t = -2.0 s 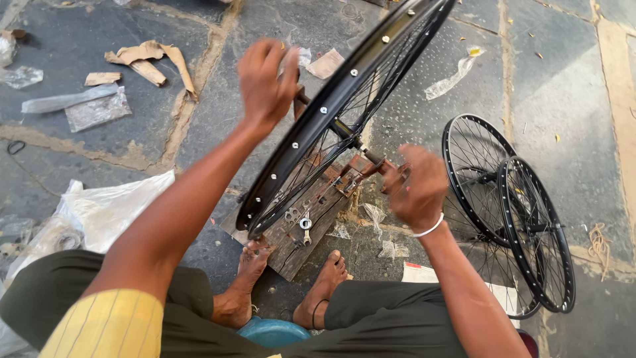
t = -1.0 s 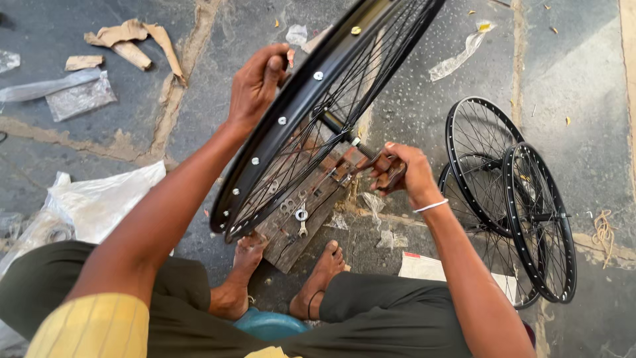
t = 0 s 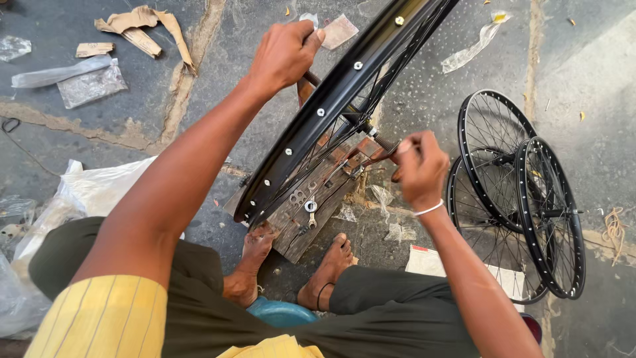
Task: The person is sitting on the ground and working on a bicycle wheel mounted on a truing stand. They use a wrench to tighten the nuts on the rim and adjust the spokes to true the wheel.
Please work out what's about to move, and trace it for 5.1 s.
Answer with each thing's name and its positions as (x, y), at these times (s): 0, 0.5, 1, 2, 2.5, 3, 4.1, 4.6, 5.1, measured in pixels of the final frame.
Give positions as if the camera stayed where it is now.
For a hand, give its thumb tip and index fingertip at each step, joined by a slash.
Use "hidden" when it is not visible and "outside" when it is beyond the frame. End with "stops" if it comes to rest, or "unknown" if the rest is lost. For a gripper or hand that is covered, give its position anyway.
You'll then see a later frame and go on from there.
black spoked bicycle wheel: (343, 107) (337, 112) (338, 114) (341, 117) (337, 115) (341, 115) (345, 117) (352, 110) (343, 126)
rusty truing stand screw knob: (405, 159) (396, 165) (395, 163) (406, 149) (407, 151) (409, 155) (404, 153) (420, 165) (433, 163)
dark rusty truing stand screw knob: hidden (292, 79) (290, 81) hidden hidden hidden hidden (308, 72) (308, 72)
left hand: (319, 35)/(306, 44) (314, 56)/(296, 65) (321, 62)/(301, 64) (324, 65)/(304, 68) (328, 62)/(302, 71) (329, 64)/(308, 62) (328, 63)/(309, 63) (274, 73)/(279, 71) (273, 244)/(266, 226)
right hand: (407, 139)/(406, 147) (409, 137)/(393, 146) (406, 142)/(392, 145) (405, 147)/(410, 141) (397, 151)/(408, 142) (404, 149)/(412, 144) (398, 148)/(409, 146) (416, 138)/(410, 152) (415, 141)/(413, 153)

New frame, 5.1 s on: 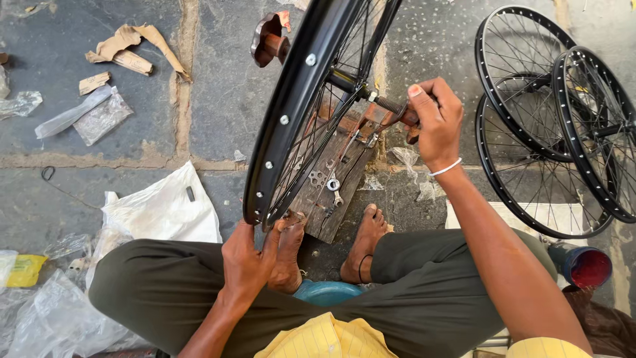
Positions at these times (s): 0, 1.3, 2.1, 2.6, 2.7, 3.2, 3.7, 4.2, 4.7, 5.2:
black spoked bicycle wheel: (328, 85) (290, 104) stops
flat multi-hole wrench: (317, 178) (317, 178) hidden hidden hidden hidden (338, 219) (318, 273) (179, 193) (296, 51)
rusty truing stand screw knob: (413, 119) (380, 132) (390, 130) (386, 142) stops
dark rusty truing stand screw knob: (267, 40) (255, 49) (276, 56) (251, 47) (232, 64) stops
left hand: (277, 225)/(266, 210) (261, 8)/(264, 18) (284, 12)/(283, 35) (243, 55)/(248, 54) (207, 119)/(209, 115) (238, 219)/(234, 209) (245, 218)/(240, 208) (305, 251)/(317, 255) (138, 193)/(163, 206) (249, 75)/(264, 67)
right hand: (414, 84)/(415, 97) (386, 127)/(407, 106) (418, 104)/(412, 114) (367, 176)/(372, 169) (341, 195)/(348, 182) (334, 191)/(342, 178) (323, 218)/(325, 208) (337, 273)/(335, 279) (340, 200)/(347, 195) (336, 209)/(342, 194)

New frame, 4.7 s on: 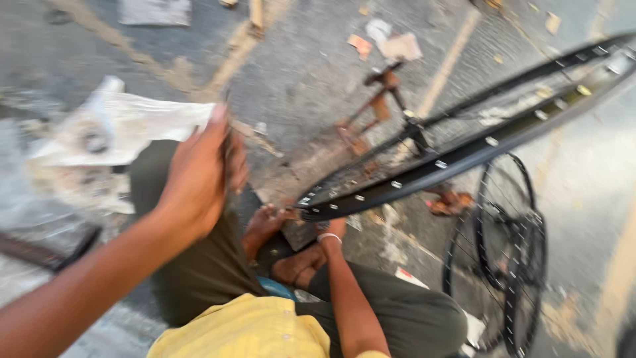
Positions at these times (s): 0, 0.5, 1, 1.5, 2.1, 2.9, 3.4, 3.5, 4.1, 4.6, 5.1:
round silver spoke key: hidden hidden hidden hidden hidden hidden hidden hidden (351, 208) (357, 226) (328, 229)
silver open-ended spanner: hidden hidden hidden hidden (357, 236) (312, 233) (314, 218) (314, 216) (316, 201) stops
flat multi-hole wrench: (229, 134) (411, 94) hidden hidden (374, 127) (287, 44) (259, 166) (252, 165) hidden hidden hidden
left hand: (240, 124)/(247, 146) (380, 92)/(393, 93) (395, 91)/(396, 89) (391, 107)/(387, 109) (360, 142)/(345, 139) (291, 64)/(290, 69) (279, 153)/(278, 160) (279, 152)/(276, 159) (282, 164)/(268, 162) (298, 168)/(282, 161) (288, 162)/(270, 159)
right hand: (318, 211)/(324, 210) (310, 217)/(321, 207) (303, 222)/(311, 219) (336, 230)/(330, 231) (366, 239)/(355, 237) (316, 234)/(318, 221) (326, 199)/(327, 199) (326, 196)/(328, 195) (338, 212)/(346, 210) (334, 226)/(344, 222) (299, 229)/(313, 229)

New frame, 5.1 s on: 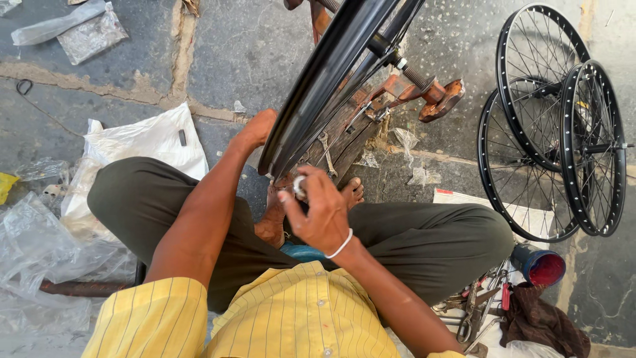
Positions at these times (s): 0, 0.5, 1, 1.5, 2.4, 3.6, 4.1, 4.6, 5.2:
black spoked bicycle wheel: (353, 55) (353, 55) (353, 55) (353, 55) (379, 50) outside (396, 21) (400, 13) (398, 13)
round silver spoke key: (300, 186) (291, 192) (289, 181) (324, 181) hidden hidden hidden hidden hidden
left hand: (289, 127)/(272, 131) (292, 127)/(273, 133) (288, 123)/(274, 129) (287, 118)/(279, 116) (300, 169)/(277, 123) (316, 145)/(295, 99) (333, 158)/(334, 85) (352, 125)/(332, 38) (340, 135)/(318, 58)
right hand: (287, 194)/(304, 189) (272, 191)/(291, 191) (277, 180)/(291, 180) (311, 188)/(321, 184) (300, 158)/(294, 116) (315, 124)/(313, 75) (320, 147)/(348, 113) (364, 79)/(383, 47) (320, 80)/(361, 57)

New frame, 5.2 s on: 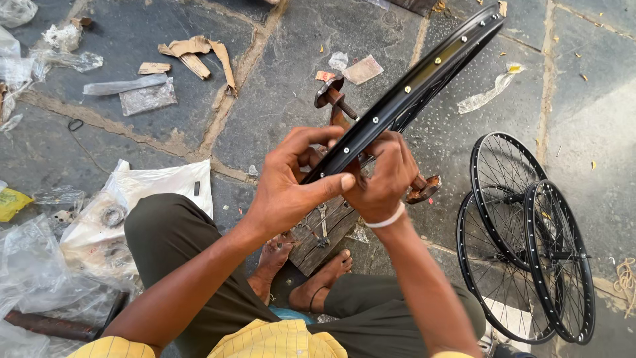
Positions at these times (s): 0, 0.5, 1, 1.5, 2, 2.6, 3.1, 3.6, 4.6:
black spoked bicycle wheel: (388, 117) (392, 124) (394, 112) (392, 119) (393, 119) (393, 113) (385, 117) (392, 124) (402, 132)
left hand: (349, 182)/(340, 136) (350, 183)/(359, 138) (357, 174)/(333, 140) (355, 175)/(342, 133) (355, 179)/(343, 136) (343, 186)/(334, 131) (345, 184)/(337, 153) (350, 191)/(344, 151) (357, 196)/(344, 153)
right hand: (339, 149)/(365, 140) (348, 177)/(364, 158) (363, 161)/(344, 126) (345, 151)/(378, 136) (353, 169)/(386, 151) (354, 168)/(366, 158) (350, 171)/(340, 139) (338, 174)/(363, 158) (363, 174)/(387, 157)

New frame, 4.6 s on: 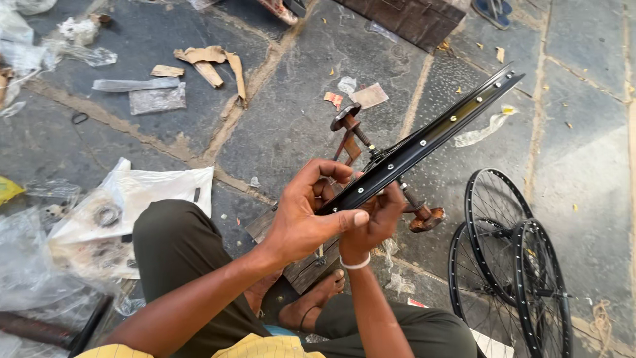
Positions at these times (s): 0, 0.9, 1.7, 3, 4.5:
black spoked bicycle wheel: (402, 159) (397, 159) (387, 169) (364, 173) (389, 162)
left hand: (363, 216)/(352, 175) (359, 214)/(353, 177) (387, 190)/(383, 149) (291, 258)/(282, 229) (418, 177)/(410, 142)
right hand: (365, 195)/(388, 180) (353, 187)/(361, 168) (401, 182)/(400, 178) (319, 224)/(323, 248) (319, 230)/(321, 246)

